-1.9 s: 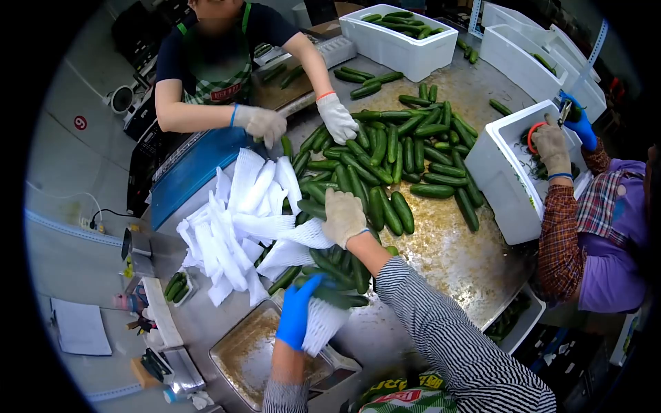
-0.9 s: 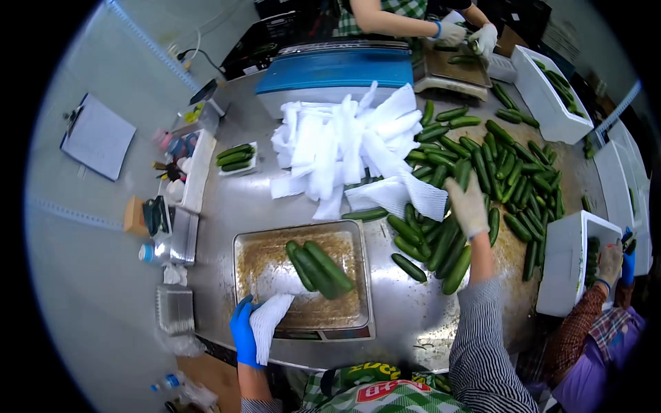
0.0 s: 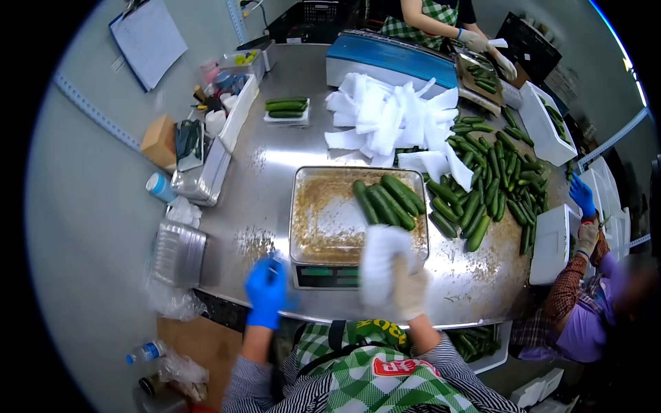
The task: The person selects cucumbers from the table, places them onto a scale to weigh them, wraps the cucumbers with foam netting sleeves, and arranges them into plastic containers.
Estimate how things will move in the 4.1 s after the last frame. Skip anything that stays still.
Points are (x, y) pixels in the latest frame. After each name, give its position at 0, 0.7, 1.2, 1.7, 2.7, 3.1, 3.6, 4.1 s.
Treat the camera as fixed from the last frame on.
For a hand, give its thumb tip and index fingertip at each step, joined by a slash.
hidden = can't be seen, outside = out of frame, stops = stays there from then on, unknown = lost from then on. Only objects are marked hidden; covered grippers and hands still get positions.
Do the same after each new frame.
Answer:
white foam net sleeve: (382, 266) (444, 257) (437, 260) (471, 234) (412, 301) (413, 304) (418, 299) (411, 311)
clear plastic tray: hidden (181, 253) (179, 253) (320, 273) (417, 310) (418, 307) (431, 305) (415, 314)
slim dark cucumber: hidden hidden hidden hidden (421, 194) (422, 227) stops
left hand: (280, 264)/(267, 246) (179, 263)/(177, 263) (175, 263)/(175, 263) (322, 284)/(327, 281) (396, 329)/(399, 319) (396, 324)/(408, 313) (404, 322)/(417, 307) (393, 328)/(404, 315)
right hand: (396, 254)/(401, 254) (456, 255)/(453, 248) (453, 254)/(445, 248) (462, 220)/(475, 200) (432, 198)/(440, 189) (455, 221)/(463, 210) (468, 225)/(478, 216) (467, 225)/(465, 224)

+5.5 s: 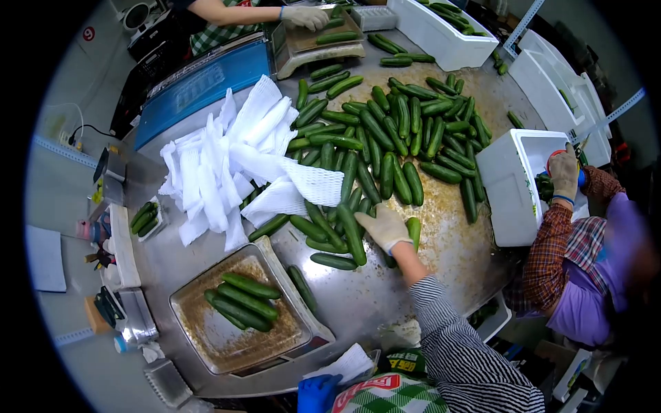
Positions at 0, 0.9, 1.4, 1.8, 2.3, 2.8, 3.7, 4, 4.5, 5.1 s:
white foam net sleeve: (344, 366) (342, 369) (338, 375) (331, 382) (325, 395) (295, 403) (254, 409) (233, 403) (224, 399) (238, 400)
clear plastic tray: (348, 370) (353, 373) (345, 378) (336, 386) (329, 399) (298, 406) (257, 412) (238, 408) (230, 404) (246, 404)
dark green cucumber: (242, 314) (242, 314) (242, 314) (242, 314) (242, 314) (242, 314) (242, 314) (235, 311) (209, 320) (209, 320)
dark green cucumber: (249, 301) (249, 301) (249, 301) (249, 301) (249, 301) (249, 301) (249, 301) (237, 309) (217, 321) (209, 331)
dark green cucumber: hidden hidden (360, 244) (247, 272) stops
left hand: (335, 390)/(339, 375) (336, 393)/(339, 379) (335, 398)/(336, 384) (329, 404)/(330, 391) (324, 411)/(323, 402) outside/(293, 410) outside outside outside outside
right hand: (360, 217)/(376, 214) (353, 186)/(371, 181) (342, 205)/(353, 195) (290, 272)/(295, 256) (359, 221)/(362, 198) (345, 234)/(354, 204) (254, 369)/(248, 353) (242, 336)/(240, 319) (229, 337)/(228, 322) (229, 334)/(231, 324)

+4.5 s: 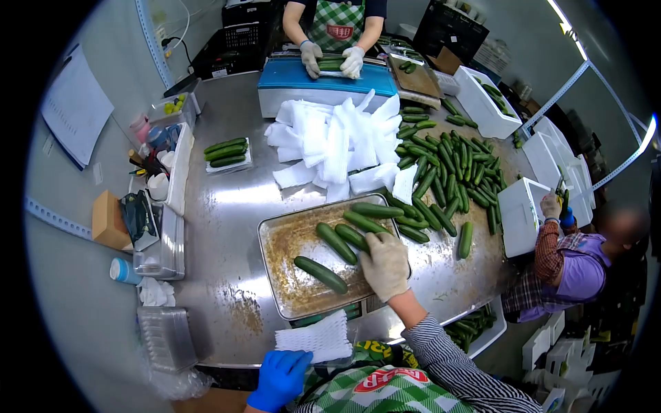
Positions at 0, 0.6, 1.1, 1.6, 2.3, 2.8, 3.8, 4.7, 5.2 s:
white foam net sleeve: (314, 339) (338, 335) (346, 339) (327, 336) (349, 238) (355, 240) (356, 236) (337, 235) (337, 235)
clear plastic tray: (322, 344) (348, 338) (357, 341) (335, 340) (354, 249) (354, 248) (357, 243) (337, 244) (337, 244)
dark green cucumber: (320, 275) (320, 275) (320, 275) (320, 275) (320, 275) (320, 275) (320, 275) (321, 293) (350, 238)
dark green cucumber: (336, 244) (336, 244) (336, 244) (353, 240) (404, 189) (354, 245) (357, 248) (345, 250) hidden
dark green cucumber: (352, 239) (357, 238) (330, 251) (327, 252) (327, 252) (327, 252) (327, 252) (322, 279) (351, 220)
green cucumber: (367, 224) (367, 224) (367, 224) (364, 223) (405, 185) (360, 240) (357, 234) (339, 237) hidden
dark green cucumber: (377, 211) (377, 211) (377, 211) (377, 211) (367, 217) (359, 223) (369, 221) (369, 221) hidden
left hand: (299, 369)/(310, 358) (326, 366)/(336, 354) (338, 371)/(344, 358) (324, 367)/(326, 353) (338, 268)/(348, 249) (338, 266)/(350, 253) (340, 262)/(342, 255) (305, 301)/(299, 268) (334, 251)/(324, 199)
right hand: (364, 253)/(370, 237) (364, 250)/(371, 240) (334, 266)/(340, 253) (360, 254)/(365, 230) (402, 216)/(402, 174) (366, 234)/(365, 217) (379, 258)/(371, 244) (330, 303)/(335, 270) (356, 258)/(364, 217)

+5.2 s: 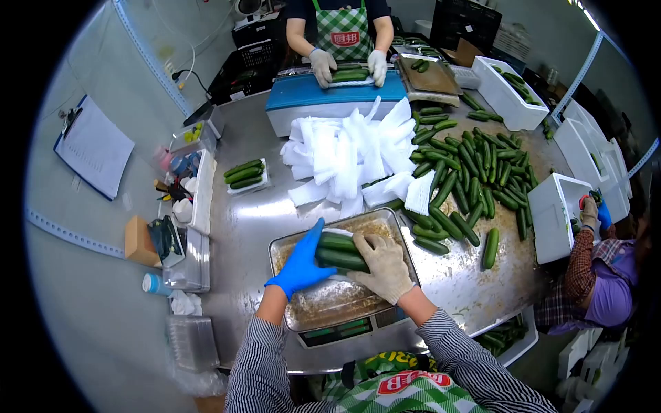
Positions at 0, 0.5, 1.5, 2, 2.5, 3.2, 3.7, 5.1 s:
white foam net sleeve: (341, 251) (345, 254) (245, 204) (248, 209) stops
clear plastic tray: (341, 260) (345, 262) (245, 209) (248, 212) stops
dark green cucumber: (341, 260) (345, 259) (244, 206) stops
dark green cucumber: (339, 244) (347, 241) (243, 192) (245, 199) stops
green cucumber: hidden hidden hidden hidden hidden (445, 188) (443, 168) (346, 257)
dark green cucumber: hidden hidden hidden hidden hidden hidden (466, 154) (354, 250)
left hand: (335, 271)/(323, 220) (317, 243)/(317, 226) (219, 203)/(224, 199) (227, 208)/(228, 209) (218, 211)/(218, 208) (463, 197)/(458, 198) (457, 167)/(450, 165) (370, 255)/(342, 249)
right hand: (354, 277)/(360, 237) (363, 263)/(383, 237) (259, 190)/(271, 180) (255, 194)/(266, 189) (444, 207)/(453, 206) (466, 179)/(468, 169) (479, 159)/(482, 158) (415, 245)/(406, 240)

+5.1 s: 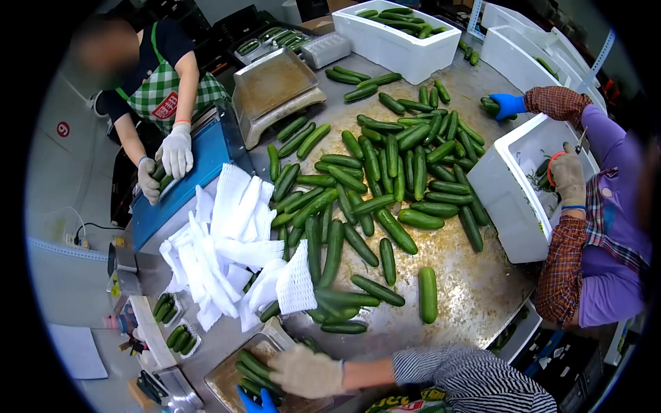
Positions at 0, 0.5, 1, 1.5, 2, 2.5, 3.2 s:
slim dark cucumber: hidden (317, 357) (317, 357) (333, 370) (313, 409) (257, 392) (253, 390)
green cucumber: (251, 387) (261, 397) stops
short dark cucumber: hidden hidden hidden hidden hidden (276, 370) (375, 402)
left hand: (264, 388)/(242, 384) (241, 404)/(237, 404) (250, 402)/(244, 398) (307, 353)/(317, 346) (284, 395)/(297, 385) outside/(243, 406) outside
right hand: (289, 383)/(281, 376) (381, 190)/(390, 180) (335, 195)/(339, 182) (308, 342)/(299, 304) (366, 189)/(372, 180) (274, 380)/(273, 357) (358, 400)/(362, 387)

